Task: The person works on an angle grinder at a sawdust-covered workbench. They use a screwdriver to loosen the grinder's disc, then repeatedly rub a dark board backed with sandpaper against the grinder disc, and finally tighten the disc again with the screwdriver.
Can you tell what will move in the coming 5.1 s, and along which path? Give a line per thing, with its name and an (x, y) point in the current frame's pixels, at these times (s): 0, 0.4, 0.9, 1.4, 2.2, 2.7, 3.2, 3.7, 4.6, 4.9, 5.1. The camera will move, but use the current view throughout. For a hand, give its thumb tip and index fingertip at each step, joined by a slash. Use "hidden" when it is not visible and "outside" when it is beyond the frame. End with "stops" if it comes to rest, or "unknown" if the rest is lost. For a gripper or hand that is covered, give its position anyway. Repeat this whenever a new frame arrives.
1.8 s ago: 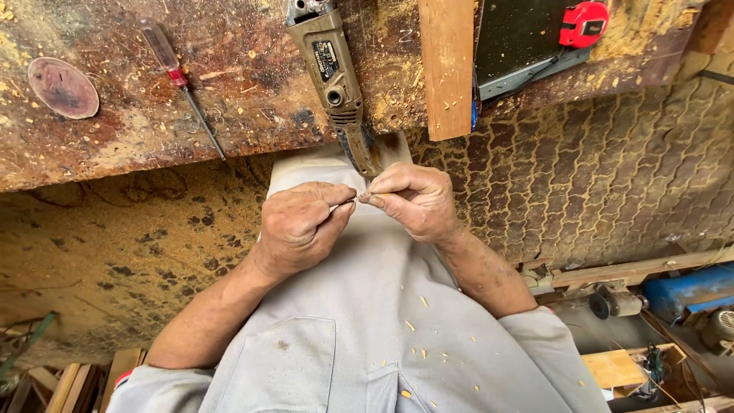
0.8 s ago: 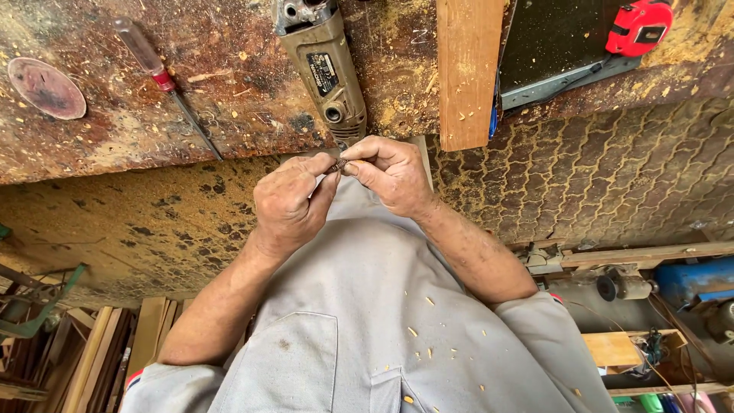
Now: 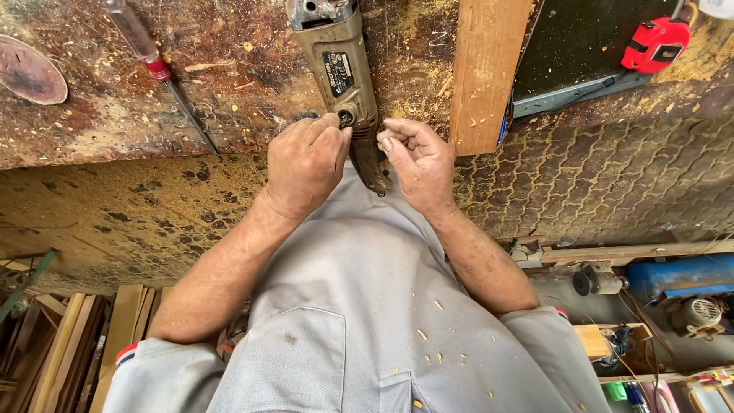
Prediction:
tan angle grinder: (339, 73) (339, 73) (337, 68) (316, 66) (316, 66) (316, 66) (316, 66) (316, 66) (308, 73) (315, 74) (314, 72)
small carbon brush with spring: (345, 119) (327, 108) (327, 108) (327, 108) (327, 108) (327, 108) (327, 108) (327, 108) hidden hidden hidden
small round black brush cap: hidden hidden hidden hidden hidden (384, 11) (385, 22) (330, 150) (329, 126) stops
left hand: (351, 132)/(337, 139) (340, 136)/(331, 122) (314, 160)/(312, 158) (248, 180)/(238, 181) (297, 177)/(283, 176) (289, 169)/(274, 178) (283, 168)/(273, 172) (312, 161)/(318, 145) (301, 135)/(299, 119) (301, 132)/(298, 113) (303, 134)/(300, 113)
right hand: (388, 141)/(388, 122) (375, 133)/(376, 118) (346, 111)/(363, 113) (376, 133)/(394, 123) (374, 129)/(377, 127) (407, 40)/(413, 28) (378, 24)/(386, 13) (336, 157)/(336, 143) (349, 127)/(344, 119) stops

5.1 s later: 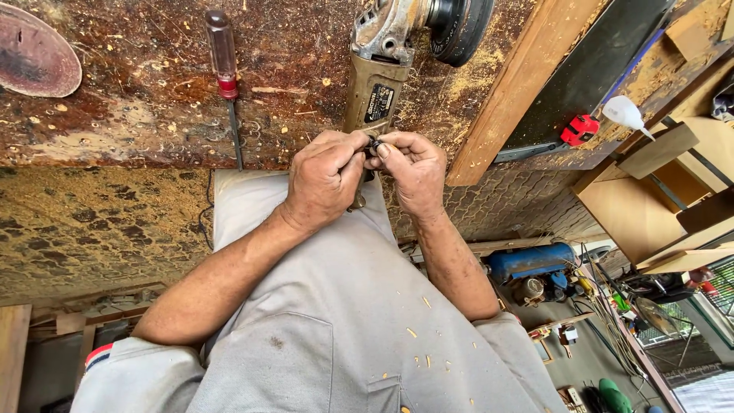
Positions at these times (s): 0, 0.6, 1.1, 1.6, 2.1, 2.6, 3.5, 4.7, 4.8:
tan angle grinder: (377, 101) (375, 100) (372, 96) (373, 95) (377, 97) (376, 100) (378, 107) (383, 90) (389, 86)
red-handled screwdriver: (228, 89) (228, 89) (228, 89) (228, 89) (228, 89) (221, 64) (357, 227) (391, 201) (429, 215)
small round black brush cap: (373, 145) (369, 144) (367, 140) (366, 138) (371, 138) (362, 133) (344, 120) (379, 128) (404, 136)
left hand: (359, 153)/(365, 135) (357, 150)/(362, 135) (352, 147)/(354, 133) (353, 146)/(354, 134) (339, 149)/(338, 145) (222, 52)/(197, 38) (350, 236)/(329, 242) (388, 233)/(355, 238) (428, 249)/(396, 239)
right hand: (384, 148)/(380, 140) (378, 146)/(375, 139) (372, 149)/(373, 139) (367, 147)/(370, 137) (373, 138)/(378, 135) (365, 138)/(372, 134) (363, 145)/(373, 136) (374, 167)/(380, 156) (373, 172)/(376, 160)

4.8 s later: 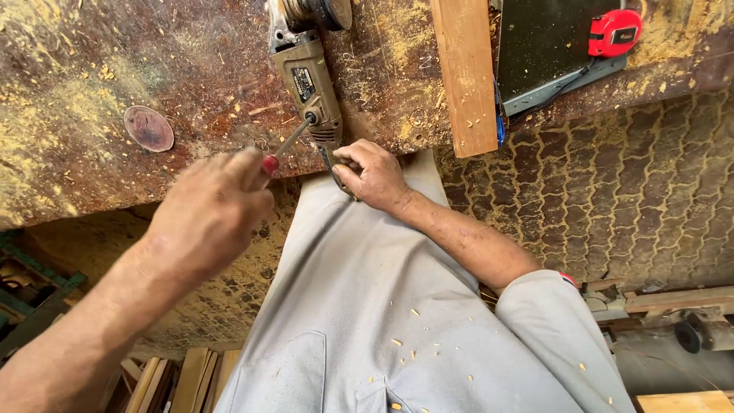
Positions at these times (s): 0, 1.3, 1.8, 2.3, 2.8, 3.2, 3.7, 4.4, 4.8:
tan angle grinder: (306, 84) (311, 72) (311, 68) (308, 59) (308, 87) (314, 81) (287, 89) (284, 100) (294, 102)
red-handled screwdriver: (270, 164) (273, 143) (275, 151) (263, 146) (267, 152) (259, 157) (191, 214) (253, 164) (266, 157)
left hand: (266, 196)/(253, 196) (275, 166)/(249, 169) (276, 164)/(251, 170) (259, 158)/(235, 174) (254, 167)/(237, 187) (253, 170)/(234, 195) (184, 228)/(185, 219) (255, 165)/(230, 181) (282, 143)/(248, 137)
right hand: (337, 167)/(339, 155) (287, 143)/(295, 129) (292, 153)/(266, 115) (286, 140)/(295, 119) (312, 115)/(314, 92) (331, 172)/(317, 165) (371, 151)/(370, 113) (335, 153)/(352, 108) (332, 160)/(342, 106)

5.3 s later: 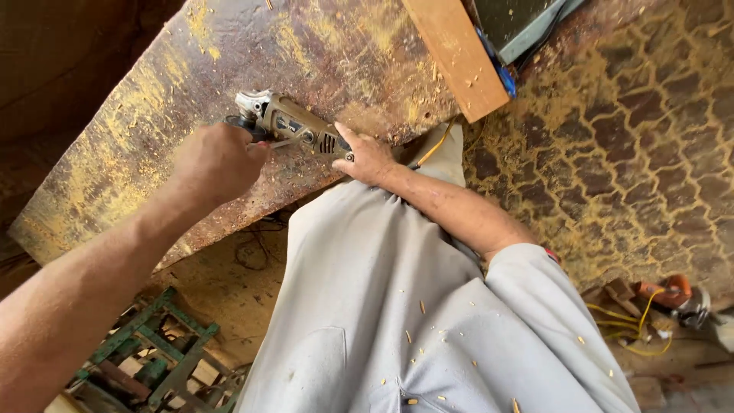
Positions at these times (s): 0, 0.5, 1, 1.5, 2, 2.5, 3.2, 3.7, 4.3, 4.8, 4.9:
tan angle grinder: (291, 124) (277, 121) (249, 106) (229, 110) (236, 113) (242, 113) (242, 111) (250, 98) (248, 100) (301, 121) (309, 119)
red-handled screwdriver: (271, 145) hidden hidden hidden hidden hidden hidden hidden hidden (203, 185) (222, 191)
left hand: (262, 146)/(244, 172) (263, 145)/(245, 182) (269, 154)/(264, 154) (255, 151)/(271, 140) (253, 154)/(258, 138) (264, 155)/(260, 147) (266, 153)/(262, 149) (261, 163)/(258, 142) (266, 128)/(262, 115) (182, 170)/(191, 180) (209, 178)/(214, 190)
right hand: (334, 164)/(336, 118) (300, 150)/(295, 123) (293, 130)/(307, 135) (268, 140)/(274, 141) (271, 131)/(269, 130) (286, 129)/(295, 136) (278, 127)/(294, 135) (296, 118)/(303, 124) (285, 144)/(286, 121) (299, 157)/(302, 142) (302, 158)/(308, 136)

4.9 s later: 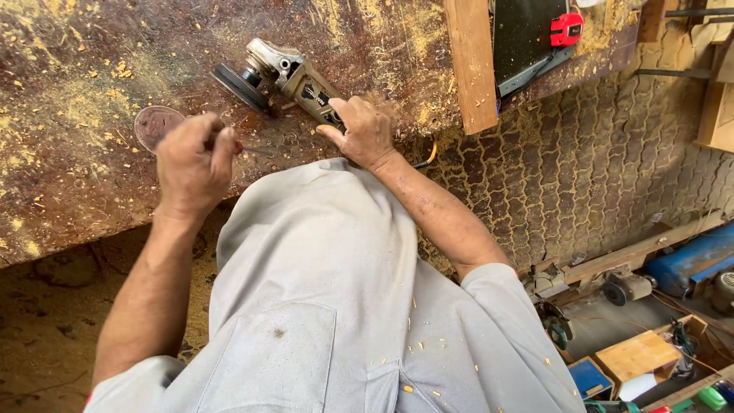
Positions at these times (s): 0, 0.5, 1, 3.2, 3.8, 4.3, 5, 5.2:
tan angle grinder: (317, 95) (371, 90) stops
red-handled screwdriver: (236, 147) (182, 153) (198, 126) (243, 105) (251, 107) (277, 128) (277, 128) hidden
small black carbon brush block: hidden hidden hidden (387, 102) (436, 111) (478, 136) (669, 143) outside
left hand: (229, 126)/(227, 143) (149, 140)/(149, 142) (194, 148)/(178, 153) (264, 42)/(262, 40) (253, 107)/(241, 109) (275, 77)/(272, 77) (574, 131)/(571, 120) (641, 153)/(638, 142)
right hand: (320, 131)/(334, 109) (352, 103)/(354, 107) (408, 116)/(412, 111) (389, 105)/(389, 99) (441, 115)/(438, 108) (481, 143)/(486, 133) (666, 151)/(672, 142) outside

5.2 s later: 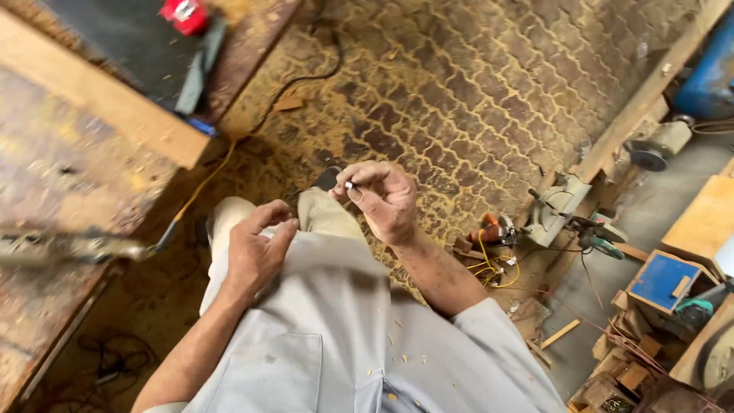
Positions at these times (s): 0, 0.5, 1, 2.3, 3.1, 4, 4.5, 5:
small black carbon brush block: (349, 186) (522, 84) (560, 24) (566, 1) (559, 1) outside outside outside
left hand: (293, 224)/(288, 209) (503, 99)/(506, 86) (531, 41)/(508, 39) (551, 8)/(543, 7) (547, 13)/(543, 6) outside outside outside
right hand: (356, 192)/(357, 184) (523, 88)/(540, 72) (555, 40)/outside outside outside outside outside outside

